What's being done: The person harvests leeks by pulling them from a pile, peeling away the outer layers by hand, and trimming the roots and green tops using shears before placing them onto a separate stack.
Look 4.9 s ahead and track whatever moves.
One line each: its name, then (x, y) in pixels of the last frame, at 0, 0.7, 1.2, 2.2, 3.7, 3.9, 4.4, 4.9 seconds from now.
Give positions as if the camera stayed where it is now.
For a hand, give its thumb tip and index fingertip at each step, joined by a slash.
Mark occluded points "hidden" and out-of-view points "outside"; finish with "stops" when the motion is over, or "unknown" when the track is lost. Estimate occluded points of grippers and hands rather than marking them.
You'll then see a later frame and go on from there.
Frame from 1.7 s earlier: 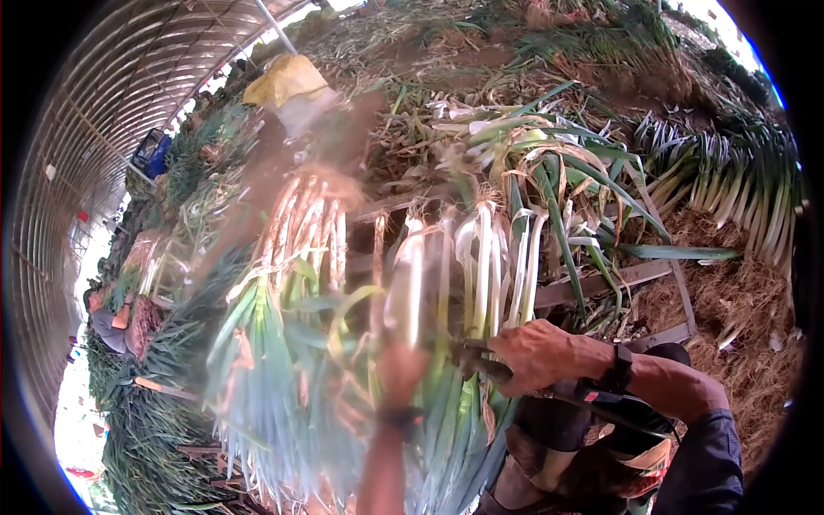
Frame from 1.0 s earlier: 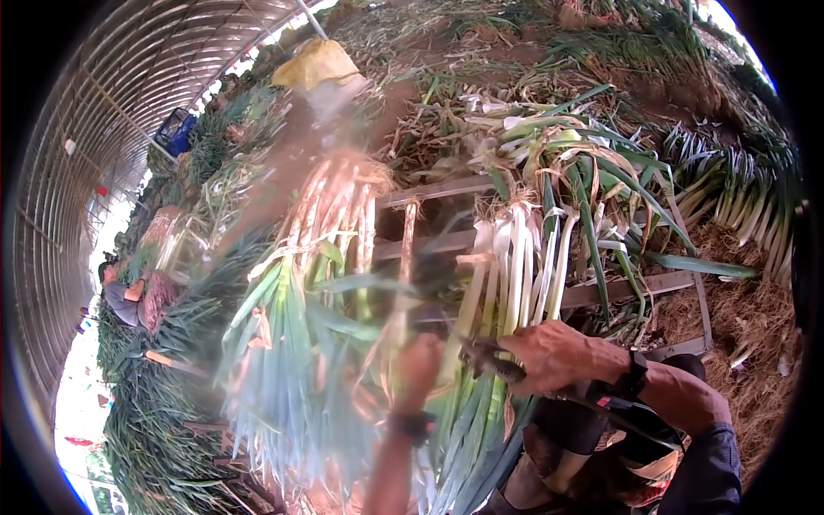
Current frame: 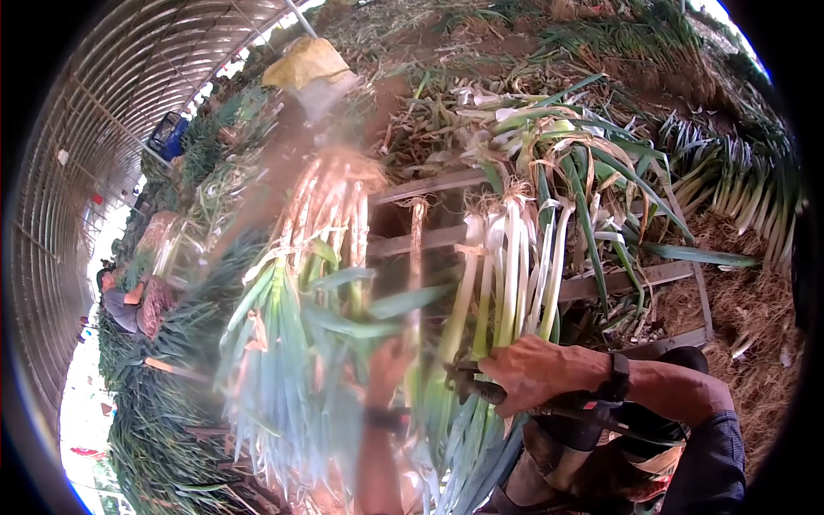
dark hand tool with hose: (472, 382) (460, 370) (450, 326) (464, 331) (587, 322) (591, 324) (589, 349) (589, 349)
single long leek: (413, 335) (414, 335) (414, 330) (409, 318) (422, 340) (420, 353) (454, 348) (460, 350)
left hand: (408, 349)/(406, 347) (393, 340)/(391, 345) (389, 346)/(392, 351) (403, 343)/(395, 338) (428, 364)/(413, 359) (429, 370)/(420, 374) (464, 365)/(451, 368) (478, 369)/(473, 371)
right hand: (500, 410)/(498, 378) (484, 402)/(483, 367) (474, 353)/(471, 329) (484, 361)/(472, 337) (605, 375)/(610, 316) (604, 368)/(611, 321) (458, 459)/(469, 440) (471, 440)/(469, 428)

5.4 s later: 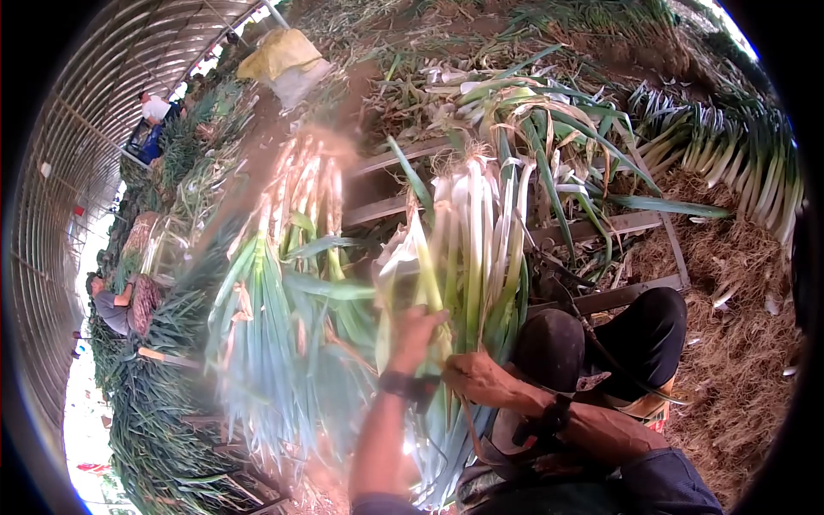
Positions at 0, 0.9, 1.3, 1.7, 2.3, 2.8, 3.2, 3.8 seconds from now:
single long leek: (433, 294) (409, 285) (419, 283) (432, 283) (445, 300) (418, 297) (434, 293) (388, 296)
strip of outer leek skin: hidden (465, 364) (476, 365) (500, 341) (512, 300) (493, 311) (456, 331) (444, 385)
left hand: (444, 310)/(447, 320) (425, 315)/(421, 308) (436, 312)/(430, 301) (440, 326)/(439, 311) (450, 354)/(448, 346) (440, 345)/(436, 337) (453, 339)/(447, 329) (404, 320)/(409, 324)
right hand: (448, 378)/(451, 381) (486, 372)/(489, 369) (500, 375)/(507, 374) (539, 330)/(544, 323) (556, 271)/(565, 269) (528, 316)/(539, 281) (463, 348)/(470, 342) (494, 437)/(486, 435)

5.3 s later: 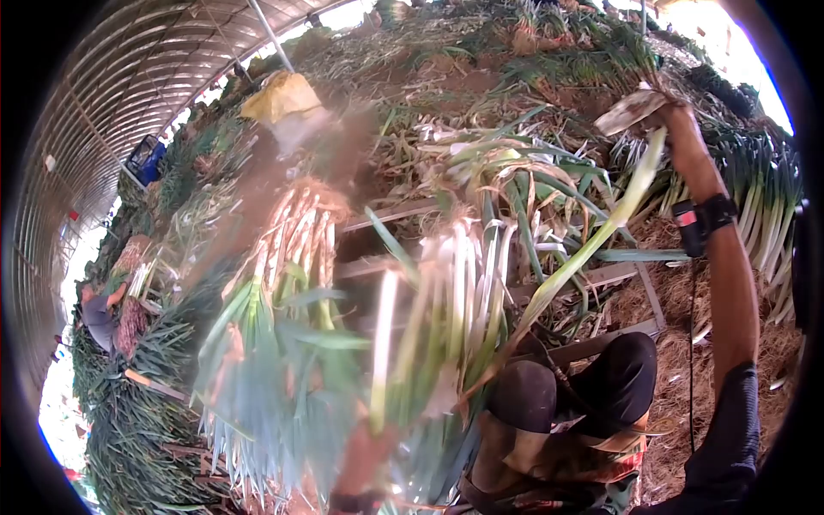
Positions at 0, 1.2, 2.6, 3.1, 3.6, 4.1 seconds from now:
single long leek: (379, 393) (427, 332) (440, 321) hidden hidden hidden
strip of outer leek skin: (633, 135) (561, 307) (576, 305) (572, 306) (548, 316) (504, 323)
bunch of peeled leeks: (442, 332) (442, 332) (459, 314) (439, 306) (410, 300) (471, 313)
left hand: (395, 429)/(391, 430) (440, 344)/(423, 342) (465, 347)/(438, 344) (438, 342)/(424, 345) (399, 360)/(399, 337) (453, 373)/(447, 361)
right hand: (654, 113)/(646, 113) (578, 291)/(573, 281) (594, 290)/(581, 276) (592, 291)/(582, 277) (551, 313)/(539, 276) (519, 300)/(507, 290)

